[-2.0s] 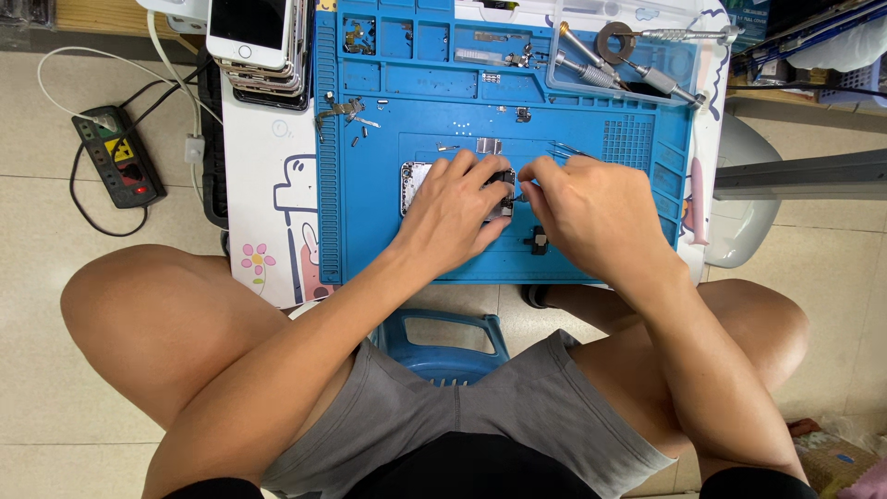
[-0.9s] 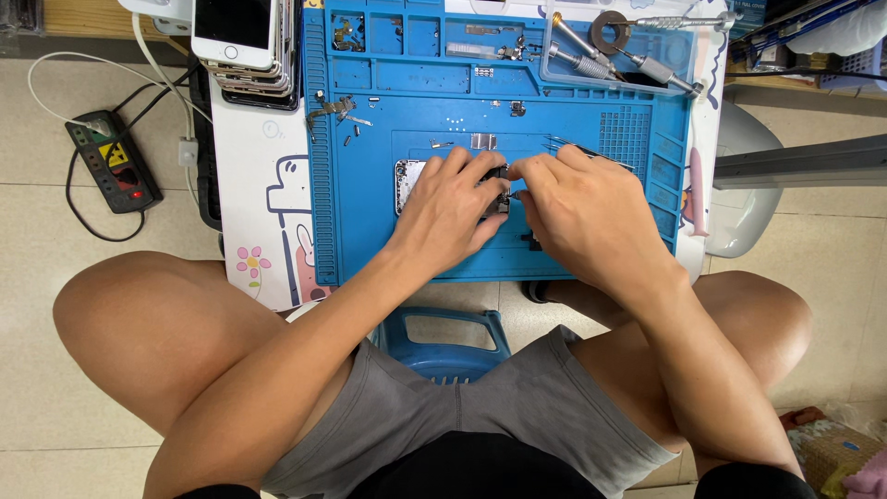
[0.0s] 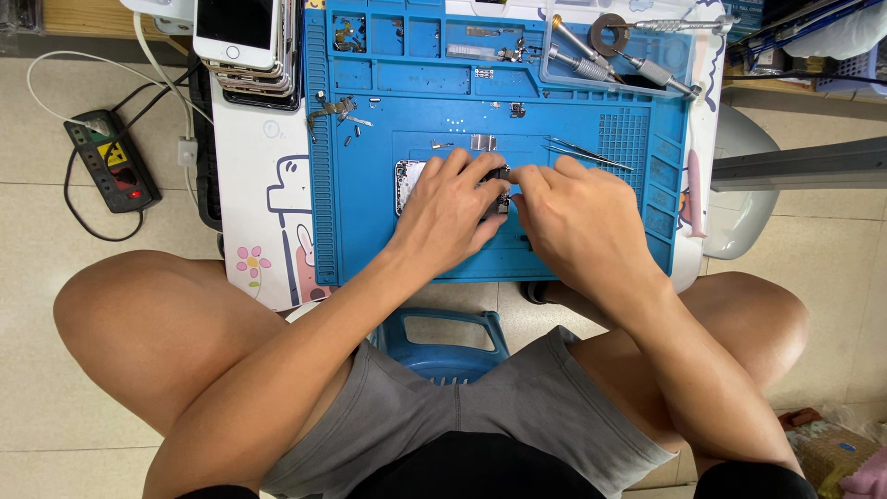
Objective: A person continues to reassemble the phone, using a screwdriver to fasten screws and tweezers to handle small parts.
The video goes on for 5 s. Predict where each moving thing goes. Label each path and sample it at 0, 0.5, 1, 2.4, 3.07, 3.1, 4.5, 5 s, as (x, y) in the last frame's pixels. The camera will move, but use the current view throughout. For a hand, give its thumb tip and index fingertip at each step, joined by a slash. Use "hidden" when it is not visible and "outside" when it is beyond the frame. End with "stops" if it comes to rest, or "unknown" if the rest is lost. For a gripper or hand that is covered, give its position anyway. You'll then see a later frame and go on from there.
light blue metal precision screwdriver: hidden hidden (513, 195) hidden hidden hidden (578, 184) (561, 176)
right hand: (523, 191)/(533, 197) (525, 191)/(531, 187) (526, 203)/(536, 196) (521, 199)/(527, 199) (531, 185)/(536, 185) (533, 185)/(538, 185) (550, 178)/(561, 165) (537, 177)/(543, 177)

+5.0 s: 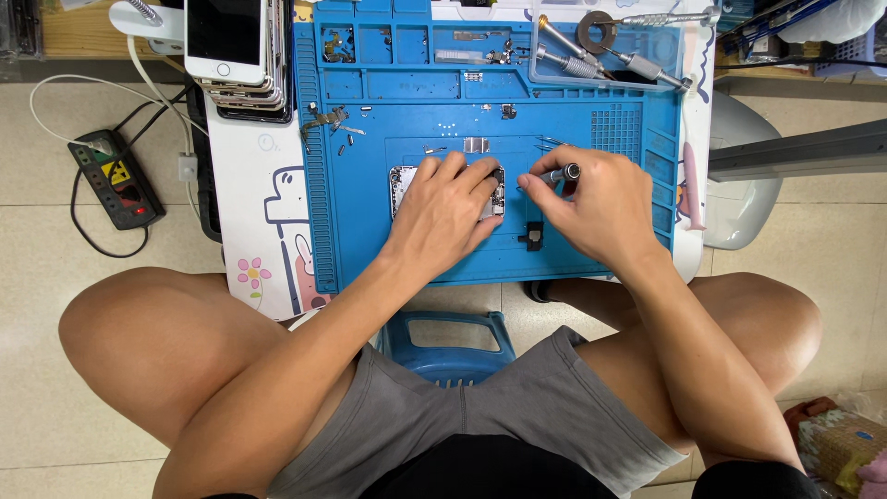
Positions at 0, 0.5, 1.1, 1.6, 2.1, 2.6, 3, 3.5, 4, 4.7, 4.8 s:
light blue metal precision screwdriver: (554, 176) (606, 140) (596, 142) (589, 145) (581, 147) (624, 150) (598, 176) (579, 180) (583, 177) (586, 177) (593, 171)
left hand: (497, 216)/(492, 187) (495, 218)/(490, 185) (468, 227)/(459, 235) (470, 230)/(460, 247) (474, 233)/(469, 242) (518, 225)/(511, 231) (486, 177)/(496, 182) (487, 181)/(498, 183) (490, 183)/(500, 187) (491, 184)/(501, 183) (481, 180)/(497, 177)
right hand: (531, 178)/(537, 177) (580, 128)/(568, 137) (567, 139)/(564, 144) (558, 142)/(559, 138) (547, 147)/(549, 135) (589, 139)/(585, 155) (554, 168)/(559, 164) (533, 178)/(541, 167) (535, 175)/(543, 168) (537, 172)/(546, 166) (546, 169)/(554, 165)

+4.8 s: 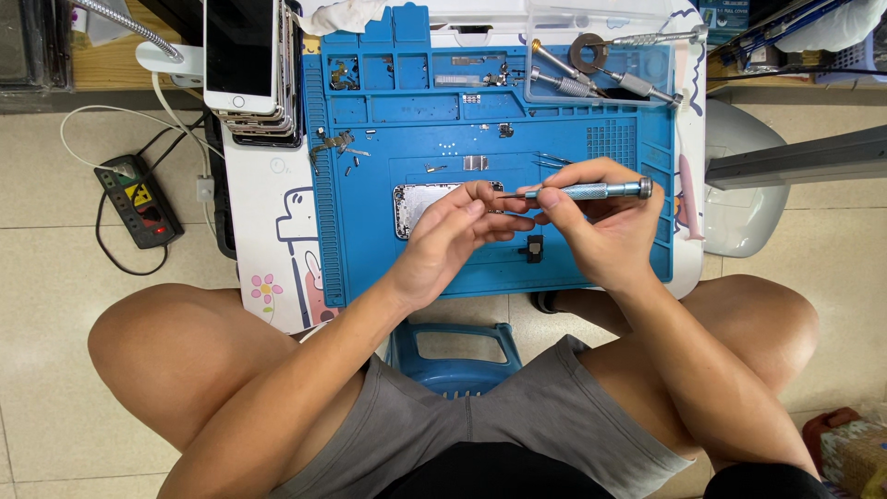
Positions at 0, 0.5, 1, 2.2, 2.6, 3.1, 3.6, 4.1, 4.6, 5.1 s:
light blue metal precision screwdriver: (583, 191) (586, 178) (562, 195) (539, 200) (537, 199) (530, 188) (517, 200) stops
left hand: (478, 201)/(494, 198) (518, 265)/(500, 213) (508, 263)/(497, 213) (495, 255)/(490, 213) stops
right hand: (539, 191)/(547, 186) (551, 173)/(555, 176) (531, 193)/(537, 196) (512, 198)/(520, 201) (510, 199)/(519, 202) (508, 195)/(527, 158) (521, 178)/(512, 175) (513, 187)/(509, 174) (517, 192)/(513, 183) (514, 190)/(509, 177)

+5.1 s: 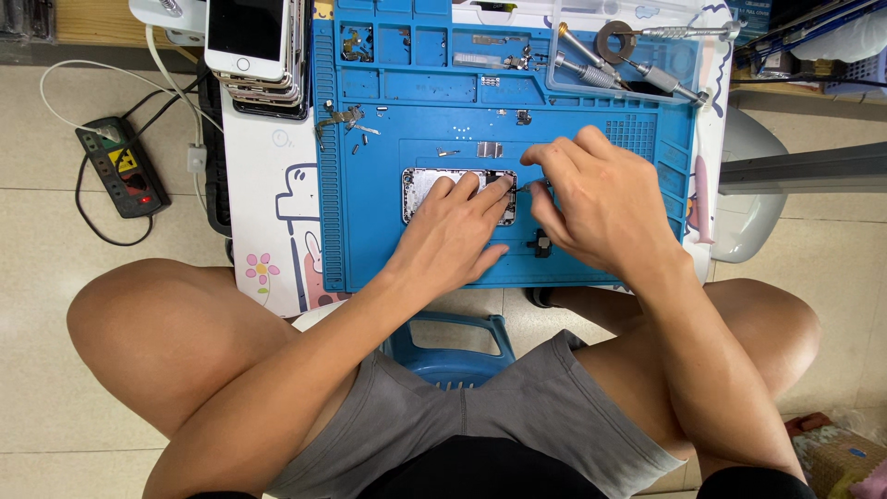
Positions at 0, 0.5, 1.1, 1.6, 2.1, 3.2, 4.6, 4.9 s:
light blue metal precision screwdriver: (534, 186) (530, 189) (527, 193) hidden hidden hidden (675, 149) (668, 142)
left hand: (504, 248)/(503, 200) (502, 249)/(503, 202) (491, 272)/(506, 202) (492, 272)/(506, 200) (490, 273)/(505, 200) (485, 268)/(502, 207) (481, 220)/(474, 234) (488, 240)/(476, 238)
right hand: (535, 175)/(529, 161) (538, 174)/(536, 168) (532, 183)/(532, 170) (538, 183)/(544, 179) (536, 175)/(543, 179) (528, 178)/(529, 170) (672, 143)/(670, 137) (713, 123)/(650, 135)

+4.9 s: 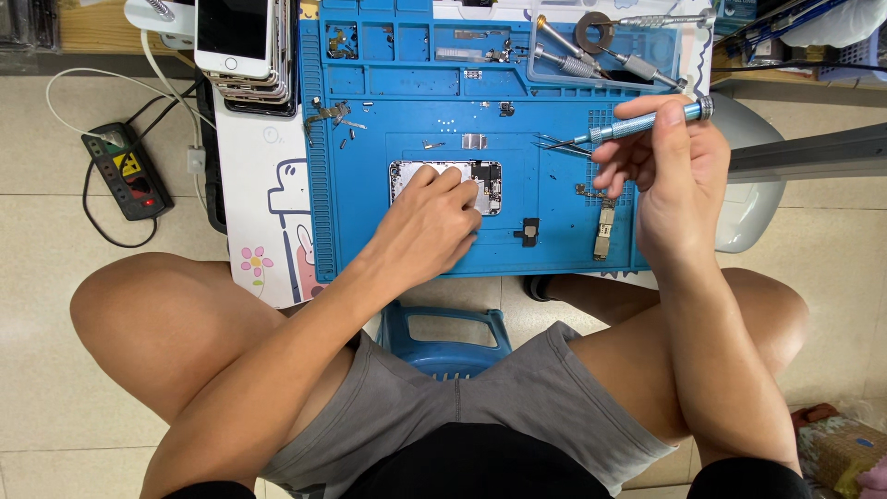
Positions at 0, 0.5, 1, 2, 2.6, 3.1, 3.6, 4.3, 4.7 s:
light blue metal precision screwdriver: (633, 126) (614, 130) (608, 132) (563, 181) (565, 181) (575, 172) (574, 172) (578, 161) (542, 179)
left hand: (473, 231)/(462, 228) (464, 213)/(458, 237) (484, 202)/(485, 217) (473, 167)/(485, 166) (473, 170)/(488, 171) (474, 168)/(497, 164) (475, 169)/(494, 167) (477, 210)/(475, 190) (479, 216)/(477, 193)
right hand: (672, 105)/(618, 121) (647, 110)/(598, 123) (646, 114)/(593, 124) (525, 182)/(533, 171) (526, 179)/(531, 169) (535, 169)/(539, 160) (535, 170)/(539, 161) (546, 156)/(548, 156) (514, 177)/(516, 177)

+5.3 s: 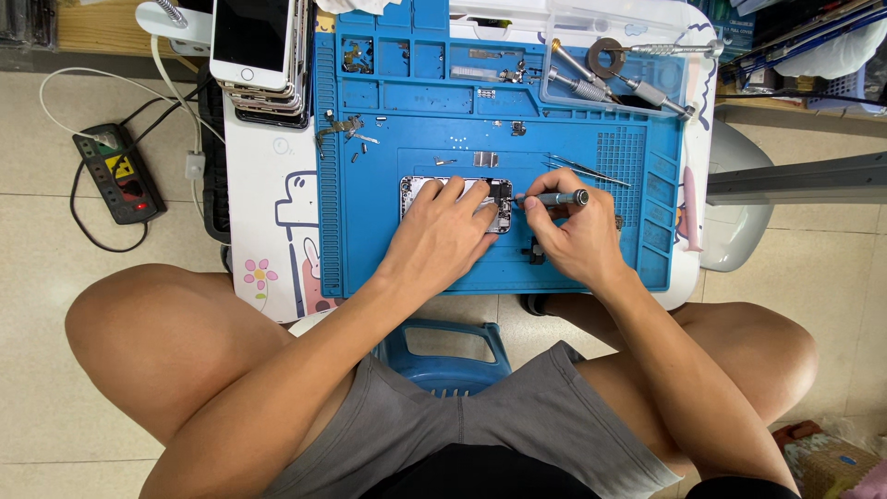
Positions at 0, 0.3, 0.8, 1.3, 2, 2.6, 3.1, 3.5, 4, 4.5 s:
light blue metal precision screwdriver: (553, 198) (550, 200) (542, 197) (533, 186) hidden hidden hidden (519, 198) hidden hidden
right hand: (529, 197)/(530, 197) (525, 198)/(528, 198) (517, 195)/(520, 195) (517, 186)/(518, 175) (518, 182)/(514, 174) (522, 179)/(516, 173) (519, 188)/(513, 169) (530, 183)/(521, 174) stops

